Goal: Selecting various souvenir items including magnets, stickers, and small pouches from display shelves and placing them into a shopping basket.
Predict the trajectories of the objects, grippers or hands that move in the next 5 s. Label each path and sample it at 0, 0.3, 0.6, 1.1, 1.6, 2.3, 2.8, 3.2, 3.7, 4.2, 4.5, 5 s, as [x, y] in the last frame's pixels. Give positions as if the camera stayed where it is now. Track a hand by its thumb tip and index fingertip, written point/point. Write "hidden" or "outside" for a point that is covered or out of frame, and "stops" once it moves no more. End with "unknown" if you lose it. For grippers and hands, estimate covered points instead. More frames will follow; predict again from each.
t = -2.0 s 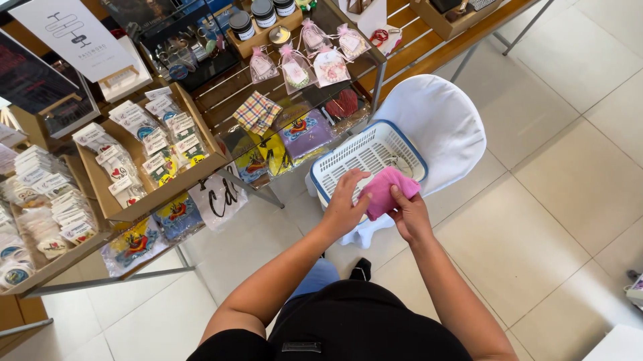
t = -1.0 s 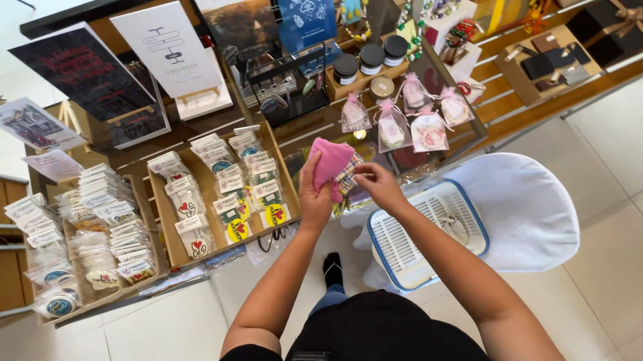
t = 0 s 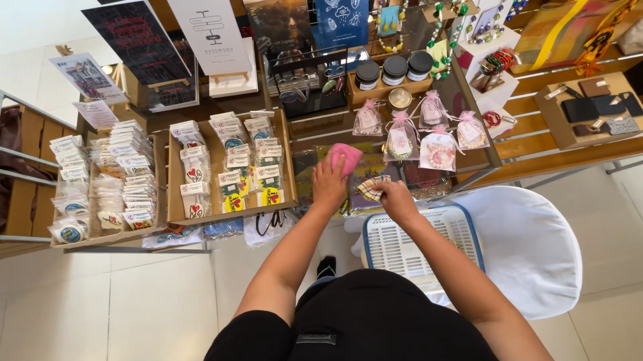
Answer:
pink cleaning cloth: [345, 158] [353, 176] [332, 141] [358, 169] [363, 172] [405, 239] [477, 292] [479, 281] [473, 282] [436, 237] [384, 210] [355, 163]
plaid fabric pouches: [373, 188] [377, 191] [382, 195] [412, 226] [402, 252] [423, 264] [462, 297] [442, 289] [415, 264] stops
left hand: [347, 178]/[344, 156] [342, 190]/[355, 178] [332, 155]/[336, 142] [350, 186]/[360, 172] [353, 190]/[365, 175] [391, 247]/[404, 229] [470, 304]/[473, 281] [481, 295]/[475, 273] [469, 294]/[468, 274] [434, 256]/[432, 229] [380, 226]/[379, 203] [368, 181]/[363, 162]
right hand: [383, 195]/[374, 190] [387, 199]/[378, 195] [393, 203]/[382, 198] [411, 232]/[414, 221] [397, 250]/[402, 246] [423, 267]/[428, 263] [478, 300]/[481, 298] [461, 290]/[465, 290] [471, 295]/[471, 291] [450, 269]/[447, 262] [428, 223]/[426, 213] [378, 156]/[380, 150]

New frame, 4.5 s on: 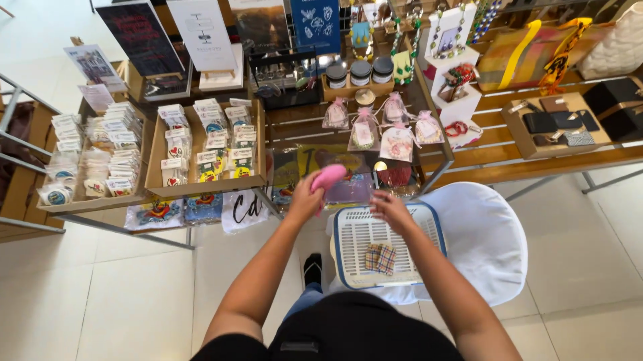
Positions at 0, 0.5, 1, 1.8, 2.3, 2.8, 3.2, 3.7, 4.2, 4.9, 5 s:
pink cleaning cloth: [328, 178] [311, 141] [302, 127] [307, 132] [322, 121] [343, 105] [324, 141] [344, 145] [330, 155] [291, 141] [290, 142]
small pink organza pouch: [336, 115] [336, 115] [346, 121] [339, 132] [360, 172] [364, 181] [363, 170] [354, 178] [354, 162] [325, 136] [320, 132]
left hand: [323, 191]/[325, 173] [321, 158]/[319, 141] [305, 144]/[308, 127] [310, 150]/[313, 133] [330, 138]/[328, 120] [342, 125]/[347, 107] [319, 157]/[328, 145] [329, 162]/[345, 147] [326, 157]/[332, 142] [290, 147]/[288, 131] [288, 149]/[288, 134]
right hand: [373, 198]/[375, 191] [333, 137]/[336, 133] [341, 120]/[350, 113] [337, 133]/[344, 131] [361, 171]/[363, 167] [368, 180]/[367, 174] [370, 169]/[369, 164] [359, 161]/[359, 153] [356, 160]/[356, 154] [325, 139]/[334, 134] [324, 136]/[333, 131]

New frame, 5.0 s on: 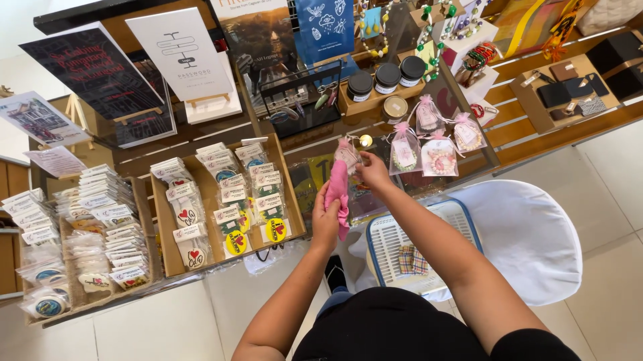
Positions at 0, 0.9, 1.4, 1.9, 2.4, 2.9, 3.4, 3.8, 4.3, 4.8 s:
pink cleaning cloth: [338, 193] [399, 195] [453, 193] [422, 190] [419, 204] [374, 174] [394, 178] [421, 187] [439, 191] [473, 190]
pink organza pouch with green bracelet: [404, 151] [390, 158] [453, 170] [474, 181] [458, 164] [387, 147] stops
large pink organza pouch with floral card: [439, 157] [439, 157] [439, 157] [439, 157] [439, 157] [439, 157] [445, 161] [448, 159] [435, 171] [448, 170]
left hand: [339, 202]/[331, 181] [400, 212]/[397, 188] [448, 219]/[461, 197] [422, 201]/[408, 183] [417, 210]/[413, 190] [377, 186]/[366, 167] [393, 196]/[388, 174] [417, 205]/[416, 181] [433, 207]/[434, 186] [463, 213]/[480, 197]
right hand: [356, 162]/[362, 152] [394, 176]/[404, 171] [449, 192]/[451, 186] [478, 184]/[480, 187] [455, 165]/[458, 164] [389, 153]/[394, 149] [450, 157]/[460, 146] [450, 162]/[472, 149] [438, 177]/[456, 165] [456, 184]/[456, 179]

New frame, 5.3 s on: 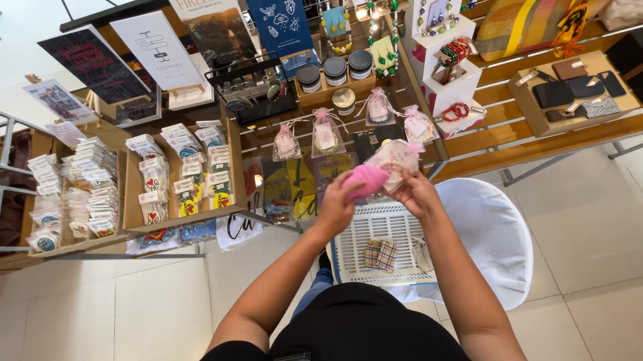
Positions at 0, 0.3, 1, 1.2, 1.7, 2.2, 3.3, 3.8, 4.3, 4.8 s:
pink cleaning cloth: [367, 180] [352, 179] [331, 141] [315, 136] [294, 116] [303, 118] [390, 191] [334, 148] [319, 131] [349, 143]
large pink organza pouch with floral card: [393, 164] [388, 171] [364, 150] [349, 152] [354, 156] stops
pink organza pouch with dark bracelet: [378, 107] [378, 107] [378, 107] [378, 107] [379, 106] [374, 111] [414, 175] [390, 123] [385, 115] [385, 115]
pink organza pouch with cream bracelet: [419, 126] [419, 126] [419, 126] [419, 126] [419, 126] [419, 126] [419, 126] [419, 126] [424, 125] [421, 151]
left hand: [351, 195]/[368, 183] [350, 188]/[350, 163] [325, 156]/[332, 140] [312, 153]/[316, 134] [291, 138]/[294, 115] [299, 140]/[302, 117] [394, 201]/[401, 170] [327, 159]/[326, 132] [313, 145]/[316, 118] [340, 160]/[347, 133]
right hand: [404, 169]/[402, 165] [400, 171]/[400, 170] [374, 146]/[379, 140] [356, 148]/[363, 143] [376, 112]/[393, 103] [365, 114]/[379, 109] [416, 181]/[418, 172] [396, 125]/[402, 119] [395, 110]/[398, 103] [414, 140]/[427, 138]

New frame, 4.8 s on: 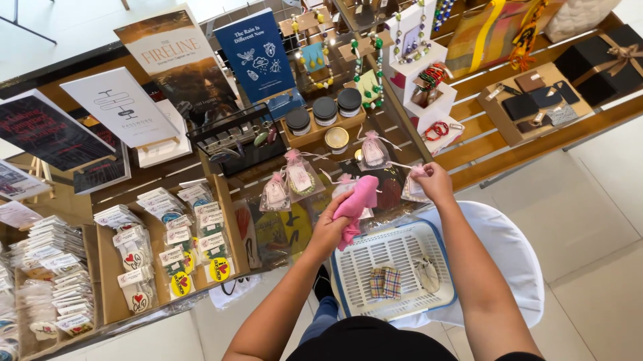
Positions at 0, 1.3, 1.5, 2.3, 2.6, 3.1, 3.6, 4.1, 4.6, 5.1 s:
pink cleaning cloth: [357, 203] [423, 266] [406, 247] [328, 204] [321, 195] [323, 186] [280, 182] [259, 213] [241, 211] [243, 199]
small pink organza pouch: [274, 194] [274, 194] [274, 194] [274, 194] [274, 194] [274, 194] [274, 194] [274, 194] [274, 194] [286, 173]
pink organza pouch with green bracelet: [299, 175] [299, 175] [299, 175] [299, 175] [299, 175] [299, 175] [299, 175] [287, 174] [294, 204] [285, 207]
pink organza pouch with dark bracelet: [374, 151] [374, 151] [374, 151] [374, 151] [374, 148] [358, 146] stops
pink organza pouch with cream bracelet: [417, 186] [439, 233] [451, 212] [410, 185] [410, 185] [402, 173] [394, 173] stops
left hand: [349, 221]/[353, 191] [424, 263]/[418, 237] [401, 259]/[396, 235] [322, 217]/[318, 193] [317, 208]/[313, 185] [320, 198]/[316, 178] [279, 194]/[268, 175] [262, 228]/[251, 209] [243, 224]/[231, 206] [247, 213]/[236, 195]
right hand: [410, 177]/[421, 172] [445, 234]/[444, 222] [459, 213]/[460, 201] [374, 183]/[372, 170] [367, 171]/[363, 161] [394, 192]/[391, 181] [341, 210]/[335, 201] [293, 199]/[284, 185] [295, 216]/[293, 209] [292, 177]/[282, 176]

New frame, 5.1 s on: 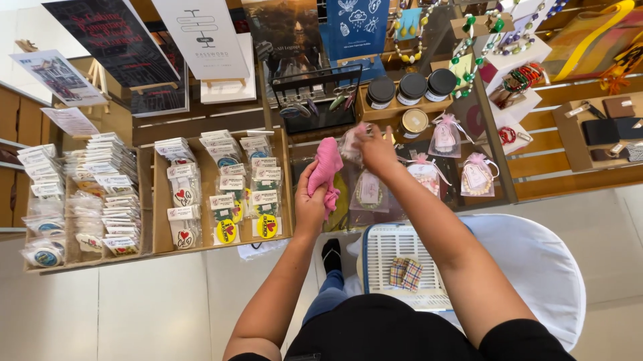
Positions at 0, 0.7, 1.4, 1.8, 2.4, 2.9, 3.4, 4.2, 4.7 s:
pink cleaning cloth: [325, 168] [348, 183] [356, 251] [366, 263] [394, 291] outside outside outside [290, 340]
small pink organza pouch: [355, 143] [354, 127] stops
pink organza pouch with green bracelet: [369, 190] [369, 194] [365, 176] [369, 168] stops
large pink organza pouch with floral card: [425, 178] [425, 178] [425, 178] [421, 175] [411, 161] stops
left hand: [325, 184]/[318, 162] [347, 200]/[342, 175] [358, 268]/[351, 243] [360, 281]/[358, 253] [388, 307]/[390, 278] outside outside outside outside/[278, 331]
right hand: [365, 152]/[353, 147] [367, 202]/[375, 176] [364, 220]/[360, 198] [398, 214]/[404, 199] [492, 290]/[462, 273] [494, 358]/[486, 333] outside outside/[400, 353] [311, 341]/[311, 326]

